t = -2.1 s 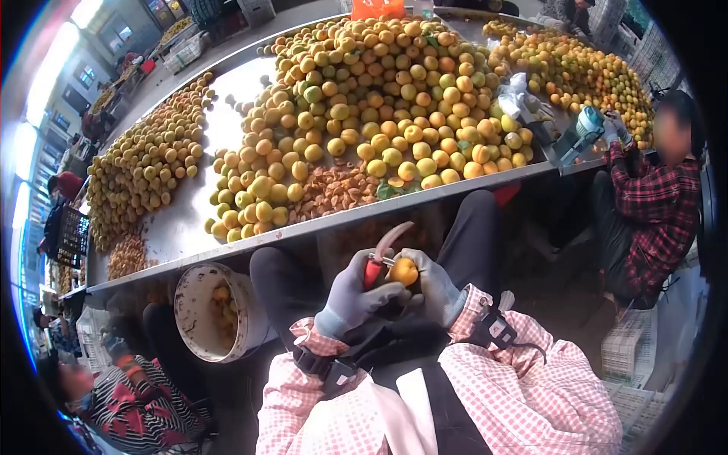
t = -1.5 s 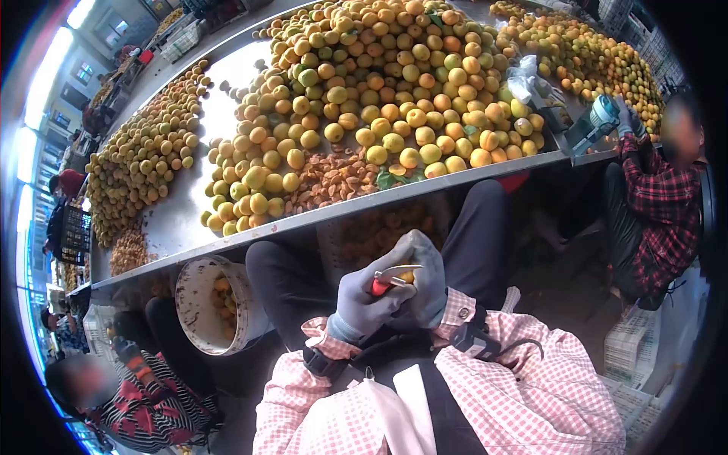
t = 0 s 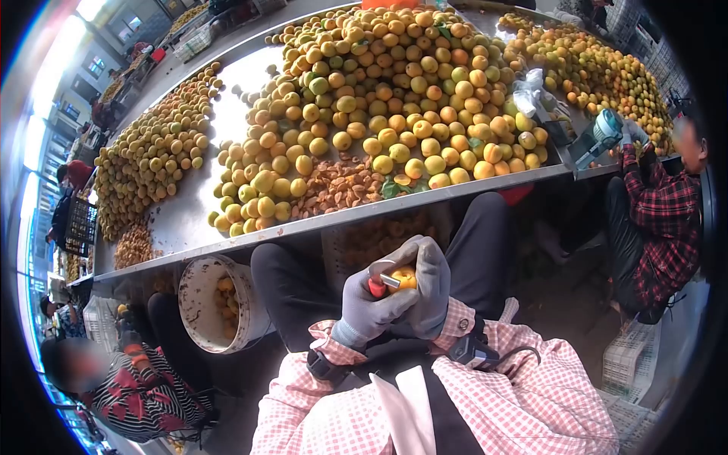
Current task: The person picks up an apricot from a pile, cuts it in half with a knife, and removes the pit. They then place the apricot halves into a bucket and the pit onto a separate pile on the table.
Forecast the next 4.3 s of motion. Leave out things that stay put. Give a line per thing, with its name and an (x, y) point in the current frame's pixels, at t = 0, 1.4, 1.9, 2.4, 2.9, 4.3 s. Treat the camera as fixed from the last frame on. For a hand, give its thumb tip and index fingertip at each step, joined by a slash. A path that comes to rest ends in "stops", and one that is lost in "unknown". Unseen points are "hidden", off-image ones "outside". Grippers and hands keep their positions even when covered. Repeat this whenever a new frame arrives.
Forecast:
curved knife with red handle: (384, 282) (345, 260) (326, 269) (299, 263) (314, 268) (315, 270)
yellow-orange apricot: (403, 280) (399, 294) (391, 319) (389, 311) stops
left hand: (415, 296)/(408, 253) (370, 262)/(373, 245) (353, 274)/(372, 257) (332, 255)/(353, 243) (331, 259)/(353, 249) (341, 252)/(359, 250)
right hand: (390, 271)/(407, 241) (391, 294)/(382, 285) (385, 304)/(369, 306) (377, 324)/(373, 303) (375, 318)/(374, 303) (374, 321)/(375, 296)

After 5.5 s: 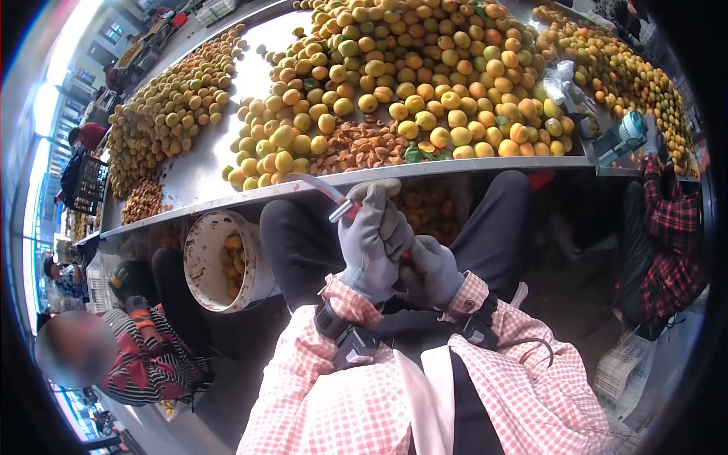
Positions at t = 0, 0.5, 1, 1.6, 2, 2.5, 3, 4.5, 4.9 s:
curved knife with red handle: (342, 208) (308, 204) (296, 227) (305, 224) (317, 223) (328, 218) (349, 224) (388, 242) (395, 230)
yellow-orange apricot: (407, 259) (415, 248) (349, 141) (384, 228) hidden hidden hidden hidden hidden
yellow-orange apricot: hidden hidden hidden hidden hidden hidden hidden (411, 255) (441, 250)
left hand: (376, 188)/(392, 192) (323, 189)/(344, 183) (312, 216)/(325, 216) (322, 216)/(333, 219) (335, 218)/(346, 221) (345, 212)/(354, 216) (368, 228)/(374, 232) (390, 253)/(390, 243) (401, 250)/(406, 245)
right hand: (399, 267)/(401, 248) (424, 219)/(408, 229) (354, 116)/(349, 126) (369, 200)/(371, 211) (357, 180)/(361, 180) (292, 268)/(298, 256) (364, 195)/(374, 187) (394, 235)/(392, 229) (435, 224)/(423, 234)

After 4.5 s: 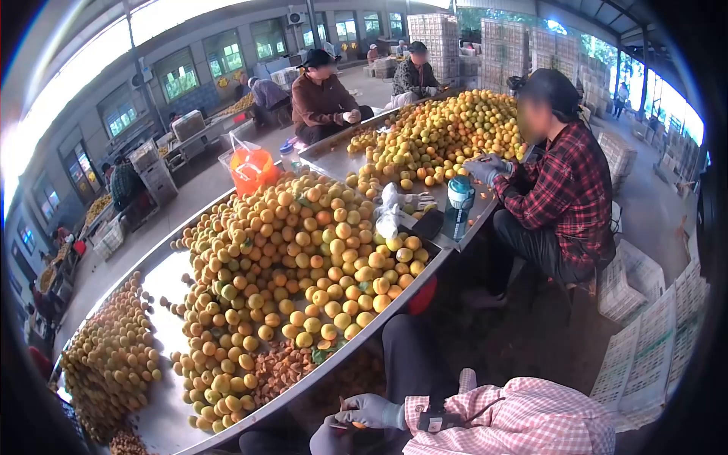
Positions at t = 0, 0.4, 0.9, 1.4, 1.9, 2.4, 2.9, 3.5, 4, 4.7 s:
curved knife with red handle: (340, 422) (333, 416) (330, 417) (357, 410) (362, 422) (361, 423) (356, 418) (355, 425) (360, 437) (374, 442)
yellow-orange apricot: (358, 422) (377, 405) (374, 384) (373, 408) (374, 412) (375, 415) (369, 409) (368, 412) (366, 427) (376, 425)
left hand: (347, 427)/(342, 422) (346, 425)/(348, 420) (347, 426)/(348, 422) (354, 426)/(344, 415) (366, 433)/(370, 427) (370, 438)/(366, 428) (364, 430)/(336, 417) (364, 434)/(359, 430) (363, 451)/(368, 448) outside/(387, 445)
right hand: (337, 418)/(334, 415) (359, 394)/(358, 403) (383, 400)/(356, 372) (365, 420)/(354, 407) (372, 422)/(357, 414) (367, 425)/(354, 420) (359, 416)/(350, 410) (372, 422)/(355, 407) (372, 440)/(353, 427) (376, 441)/(361, 430)

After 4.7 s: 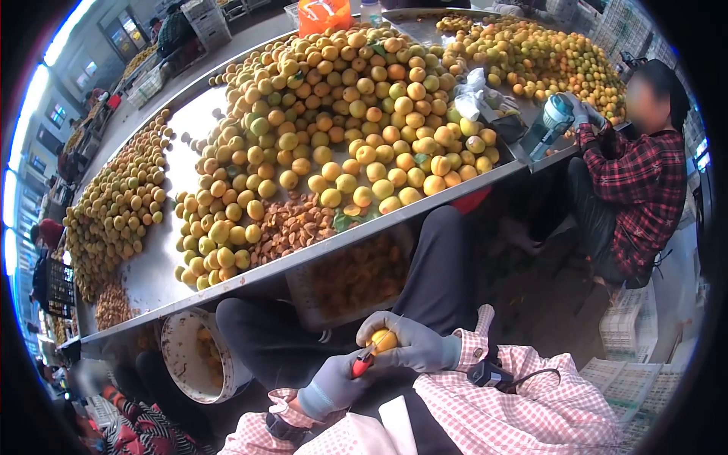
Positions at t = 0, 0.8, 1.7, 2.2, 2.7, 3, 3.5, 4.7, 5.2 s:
curved knife with red handle: (367, 355) (351, 341) (290, 305) (303, 320) (333, 333) (347, 349) (348, 361) (342, 329) (340, 329)
yellow-orange apricot: (384, 340) (377, 339) (386, 304) (429, 210) (383, 313) (368, 330) (359, 348) (348, 312) (346, 312)
left hand: (376, 377)/(380, 363) (374, 356)/(371, 337) (325, 320)/(321, 321) (339, 323)/(335, 322) (351, 342)/(346, 326) (350, 359)/(347, 340) (354, 368)/(352, 353) (353, 346)/(353, 338) (349, 342)/(345, 338)
right hand: (377, 364)/(363, 339) (366, 359)/(361, 331) (380, 307)/(370, 294) (422, 234)/(417, 202) (377, 339)/(368, 304) (364, 358)/(353, 324) (351, 373)/(341, 346) (352, 323)/(342, 295) (344, 324)/(340, 296)

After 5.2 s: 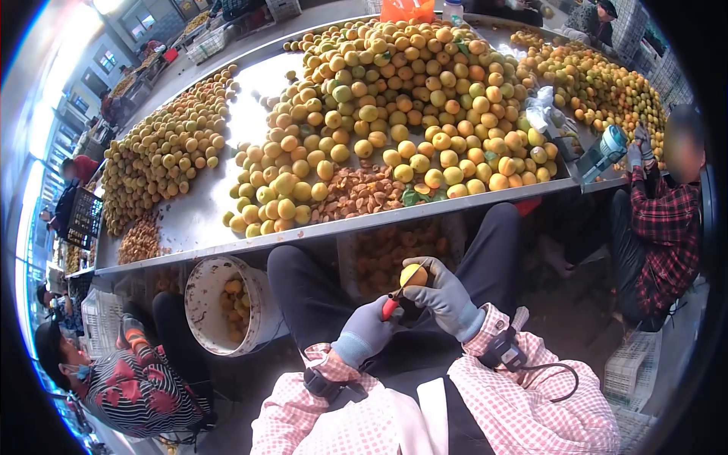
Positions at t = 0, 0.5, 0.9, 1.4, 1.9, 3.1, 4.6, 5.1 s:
curved knife with red handle: (395, 297) (396, 298) (377, 298) (408, 281) (426, 307) (377, 242) (358, 261) (331, 265)
yellow-orange apricot: (414, 276) (413, 274) (428, 259) (422, 296) (417, 296) (443, 268) (405, 332) (408, 326)
left hand: (402, 312)/(397, 308) (402, 312)/(398, 306) (392, 310)/(393, 305) (426, 313)/(408, 257) (426, 315)/(431, 263) (392, 252)/(415, 244) (385, 273)/(401, 263) (357, 269)/(381, 247)
right hand: (412, 287)/(409, 261) (424, 276)/(411, 263) (444, 250)/(424, 252) (423, 275)/(409, 284) (398, 305)/(398, 287) (439, 234)/(435, 252) (402, 316)/(385, 324) (406, 303)/(393, 312)

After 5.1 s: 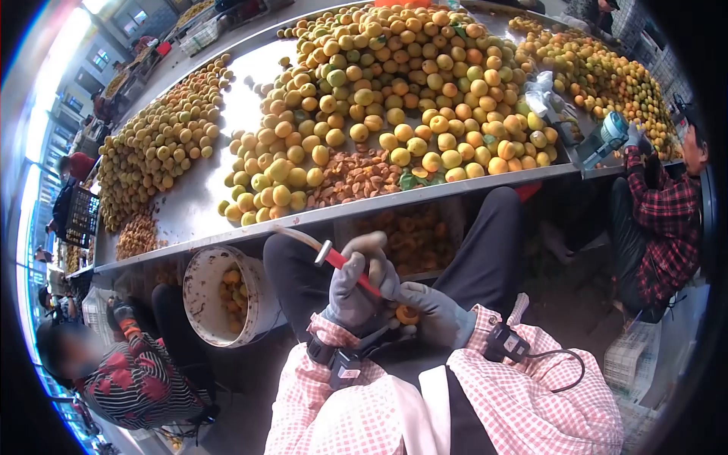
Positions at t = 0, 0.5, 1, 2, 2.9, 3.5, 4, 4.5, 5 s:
curved knife with red handle: (325, 251) (327, 260) (342, 272) (344, 248) (310, 241) (284, 231) (328, 231) (386, 246) (401, 258)
yellow-orange apricot: (406, 314) (408, 307) (411, 313) (405, 295) hidden hidden hidden hidden hidden
yellow-orange apricot: hidden hidden hidden hidden hidden hidden (507, 149) (424, 243) (444, 254)
left hand: (352, 255)/(376, 232) (343, 250)/(370, 231) (370, 269)/(398, 274) (364, 237)/(388, 238) (317, 231)/(339, 230) (294, 225)/(310, 228) (344, 232)/(355, 238) (393, 247)/(391, 245) (405, 284)/(406, 273)
right hand: (403, 289)/(391, 300) (408, 279)/(396, 289) (411, 281)/(400, 292) (399, 277)/(394, 272) (426, 227)/(424, 238) (386, 273)/(391, 272) (495, 152)/(512, 143) (408, 239)/(395, 223) (444, 249)/(426, 244)

